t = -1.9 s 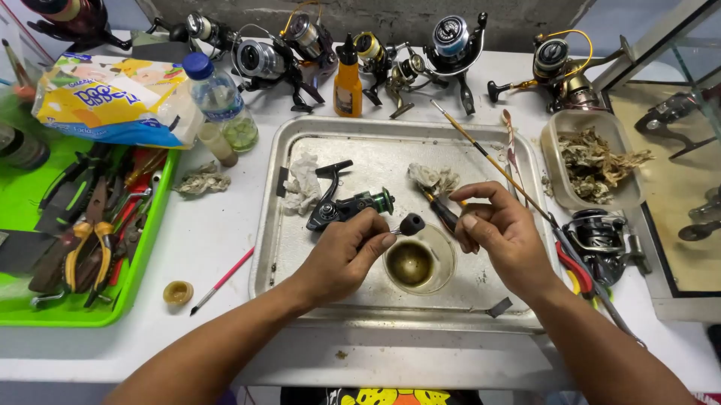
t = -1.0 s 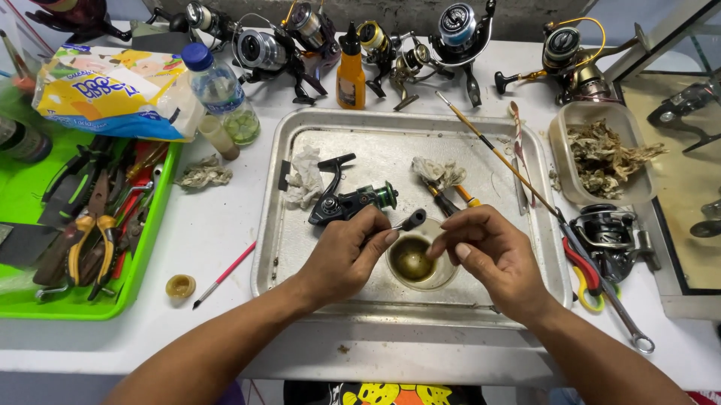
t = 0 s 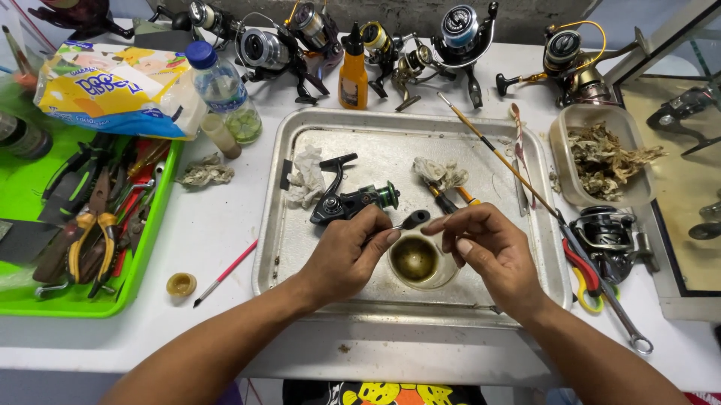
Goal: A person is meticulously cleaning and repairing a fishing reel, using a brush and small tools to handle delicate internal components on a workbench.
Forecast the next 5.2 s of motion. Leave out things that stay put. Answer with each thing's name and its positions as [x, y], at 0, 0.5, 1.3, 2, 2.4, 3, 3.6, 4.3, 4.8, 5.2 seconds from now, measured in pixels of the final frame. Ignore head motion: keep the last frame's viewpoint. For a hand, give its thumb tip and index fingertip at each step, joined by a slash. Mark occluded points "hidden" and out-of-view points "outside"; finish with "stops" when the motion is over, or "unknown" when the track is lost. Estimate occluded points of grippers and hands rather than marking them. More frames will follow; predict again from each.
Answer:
reel handle with black knob: [407, 224] [413, 236] [410, 231] [412, 236] [407, 229] [403, 217] [396, 198] [400, 208] [401, 213] [411, 219]
crumpled stained tissue: [439, 173] [439, 173] [439, 173] [439, 173] [439, 173] [426, 166] [415, 205] [423, 198] [424, 199] [428, 203]
left hand: [395, 232]/[392, 240] [402, 240]/[397, 247] [397, 236]/[394, 244] [400, 242]/[398, 247] [395, 237]/[394, 244] [383, 220]/[390, 232] [378, 212]/[393, 218] [384, 222]/[400, 233] [386, 223]/[399, 241] [397, 240]/[411, 256]
right hand: [460, 241]/[447, 223] [457, 254]/[443, 224] [463, 262]/[440, 235] [466, 258]/[446, 230] [504, 225]/[493, 223] [433, 176]/[429, 154] [415, 230]/[420, 210] [415, 220]/[416, 211] [422, 216]/[425, 225] [405, 232]/[407, 223]

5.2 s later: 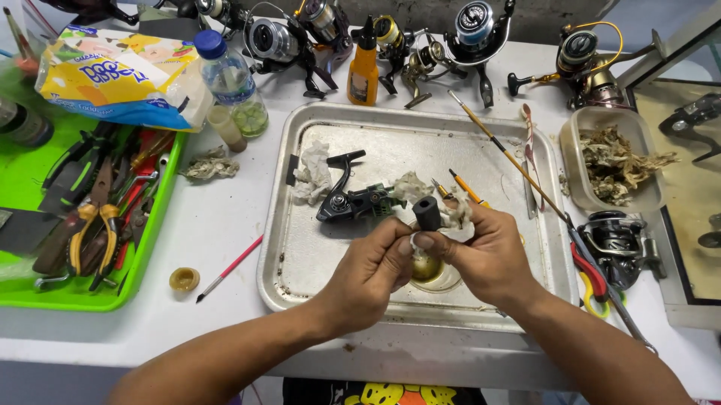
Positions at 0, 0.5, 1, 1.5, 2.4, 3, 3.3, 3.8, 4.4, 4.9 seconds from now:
crumpled stained tissue: [444, 206] [445, 204] [449, 201] [450, 171] [465, 172] stops
left hand: [410, 242]/[423, 258] [409, 232]/[422, 252] [397, 216]/[403, 244] [407, 235]/[410, 247] [409, 233]/[407, 244] [408, 234]/[407, 245] [409, 238]/[410, 247] stops
right hand: [418, 234]/[420, 224] [414, 226]/[418, 219] [437, 204]/[431, 205] [462, 181]/[479, 143] [472, 251]/[461, 217] [478, 244]/[471, 220] [470, 256]/[461, 229] [487, 239]/[479, 217] [479, 252]/[462, 218] [503, 235]/[486, 222]

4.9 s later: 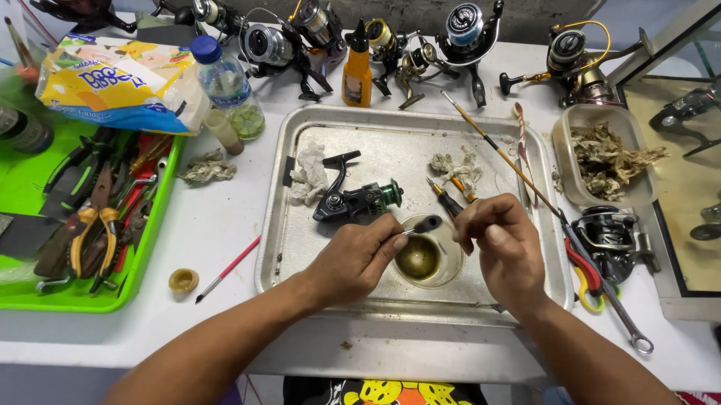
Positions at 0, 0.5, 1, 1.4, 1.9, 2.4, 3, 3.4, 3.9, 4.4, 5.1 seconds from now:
reel handle with black knob: [418, 228] [421, 236] [422, 241] [426, 252] [427, 254] [426, 255] [414, 231] [418, 236] [410, 219] [427, 243] [426, 242]
left hand: [403, 239]/[404, 248] [406, 244]/[406, 251] [405, 249]/[401, 256] [408, 259]/[403, 264] [407, 260]/[403, 265] [405, 259]/[403, 264] [399, 242]/[399, 247] [404, 244]/[401, 249] [396, 236]/[392, 239] [407, 256]/[401, 261] [410, 256]/[406, 264]
right hand: [493, 229]/[477, 218] [482, 252]/[457, 223] [550, 205]/[520, 217] [509, 257]/[466, 233] [536, 231]/[494, 234] [502, 267]/[454, 238] [512, 258]/[465, 255] [506, 272]/[462, 247] [482, 269]/[449, 269] [437, 258]/[439, 237] [442, 249]/[433, 233]

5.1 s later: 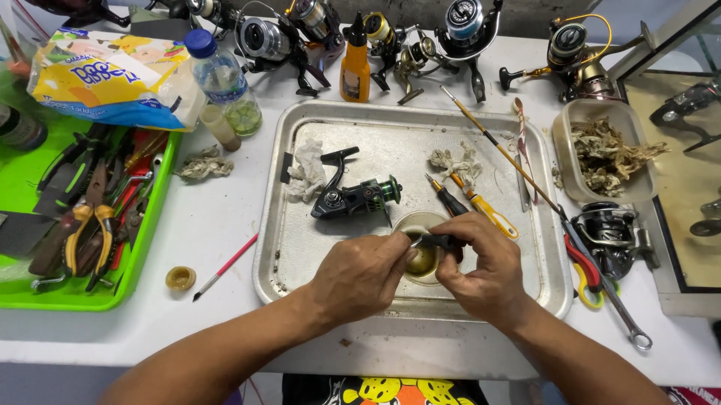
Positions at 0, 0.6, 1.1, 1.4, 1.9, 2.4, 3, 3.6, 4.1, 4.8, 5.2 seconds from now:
reel handle with black knob: [426, 240] [404, 208] [415, 221] [411, 218] [413, 220] [420, 234] [419, 233] [411, 218] stops
crumpled stained tissue: [454, 163] [454, 163] [454, 163] [454, 163] [454, 163] [454, 163] [454, 163] [454, 163] [445, 160] [411, 246] [435, 191]
left hand: [410, 254]/[406, 261] [392, 226]/[389, 235] [402, 239]/[394, 247] [398, 237]/[392, 243] [400, 237]/[393, 245] [405, 247]/[398, 254] [404, 243]/[401, 248] [398, 232]/[395, 238] [398, 228]/[399, 232] [399, 237]/[384, 248] [402, 243]/[393, 239]
right hand: [442, 246]/[433, 230] [453, 265]/[446, 213] [460, 257]/[448, 231] [464, 256]/[468, 235] [467, 260]/[460, 253] [462, 263]/[460, 251] [462, 265]/[458, 250] [476, 208]/[469, 199] [459, 173]/[460, 166] [418, 248]/[430, 243] [456, 195]/[463, 186]

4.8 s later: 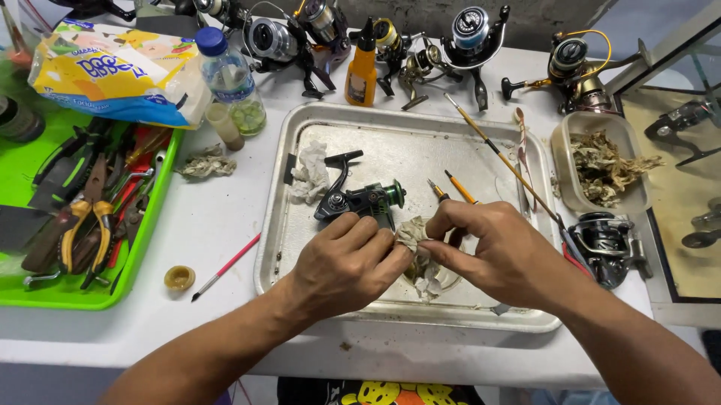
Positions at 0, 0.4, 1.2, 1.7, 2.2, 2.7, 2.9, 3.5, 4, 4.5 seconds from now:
reel handle with black knob: [413, 222] [414, 223] [374, 214] [404, 234] [389, 229] [399, 231] [394, 228] [380, 216] [393, 249] [405, 256]
crumpled stained tissue: [420, 250] [447, 196] [435, 238] [432, 253] [433, 252] [434, 259] [435, 256] [427, 249] [425, 266] [442, 255]
left hand: [405, 240]/[390, 251] [408, 247]/[399, 242] [405, 233]/[388, 237] [422, 264]/[410, 239] [414, 250]/[410, 244] [415, 241]/[407, 260] [413, 241]/[406, 255] [416, 251]/[412, 248] [411, 247]/[395, 271] [406, 253]/[412, 246]
right hand: [423, 252]/[434, 247] [463, 201]/[470, 192] [434, 244]/[432, 231] [423, 246]/[421, 235] [398, 255]/[406, 226] [411, 253]/[403, 246] [413, 261]/[412, 241] [415, 242]/[409, 240] [409, 261]/[406, 249] [417, 254]/[414, 244]

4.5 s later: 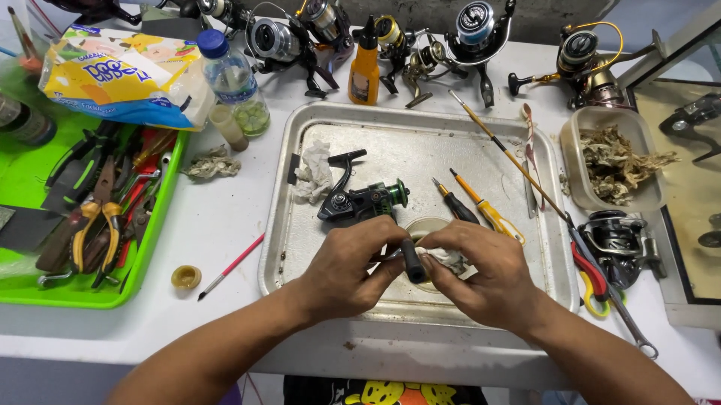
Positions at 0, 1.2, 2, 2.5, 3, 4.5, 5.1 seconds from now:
reel handle with black knob: [408, 258] [414, 233] [418, 262] [402, 235] [400, 234] [413, 251] [408, 247]
crumpled stained tissue: [444, 259] [450, 271] [469, 264] [436, 245] [428, 241] [446, 250] [449, 259]
left hand: [410, 255]/[415, 248] [408, 244]/[411, 221] [419, 272]/[405, 256] [409, 244]/[410, 227] [407, 241]/[401, 227] [416, 259]/[401, 253] [413, 258]/[399, 251]
right hand: [421, 256]/[417, 246] [438, 265]/[448, 247] [441, 271]/[443, 262] [421, 243]/[420, 231] [421, 243]/[426, 237] [431, 250]/[424, 258] [422, 252]/[425, 243]

